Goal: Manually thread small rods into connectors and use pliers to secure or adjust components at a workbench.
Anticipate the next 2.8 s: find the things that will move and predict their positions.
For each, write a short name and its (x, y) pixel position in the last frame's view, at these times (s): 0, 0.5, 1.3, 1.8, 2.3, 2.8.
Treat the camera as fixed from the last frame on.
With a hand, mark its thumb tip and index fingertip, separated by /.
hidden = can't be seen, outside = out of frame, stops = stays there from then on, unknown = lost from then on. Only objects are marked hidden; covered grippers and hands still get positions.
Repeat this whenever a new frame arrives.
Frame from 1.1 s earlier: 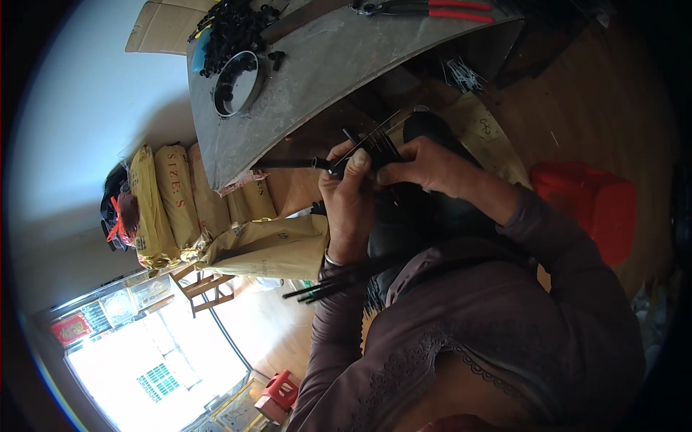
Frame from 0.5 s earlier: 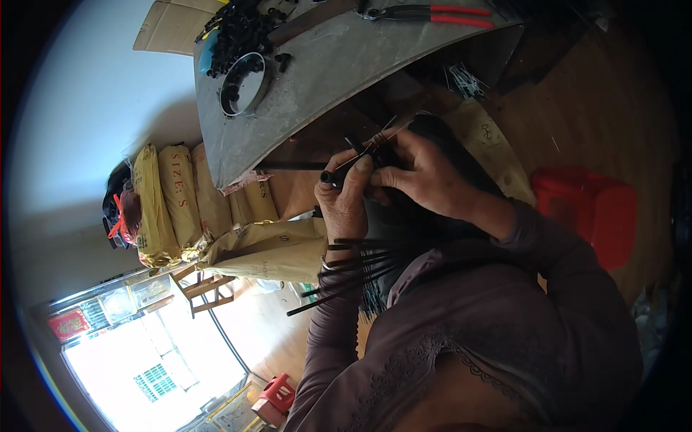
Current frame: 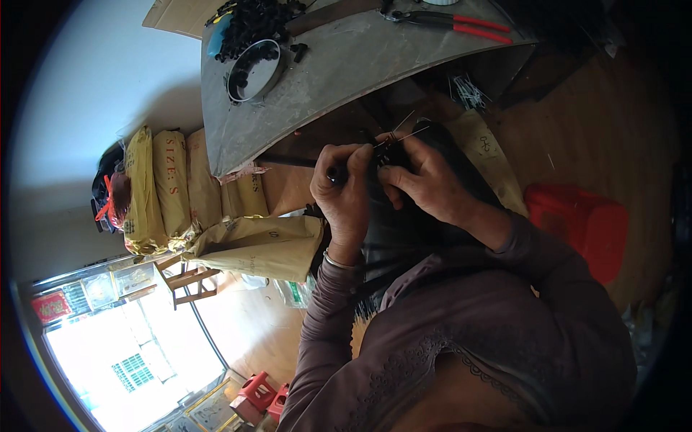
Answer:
left hand: (362, 152)/(361, 155) (329, 96)/(362, 93) (360, 108)/(373, 94) (366, 112)/(372, 92) (366, 116)/(372, 97) (354, 118)/(370, 104)
right hand: (382, 170)/(375, 147) (387, 164)/(380, 147) (384, 162)/(381, 149) (387, 160)/(387, 153) (386, 162)/(387, 158) (387, 164)/(384, 163)

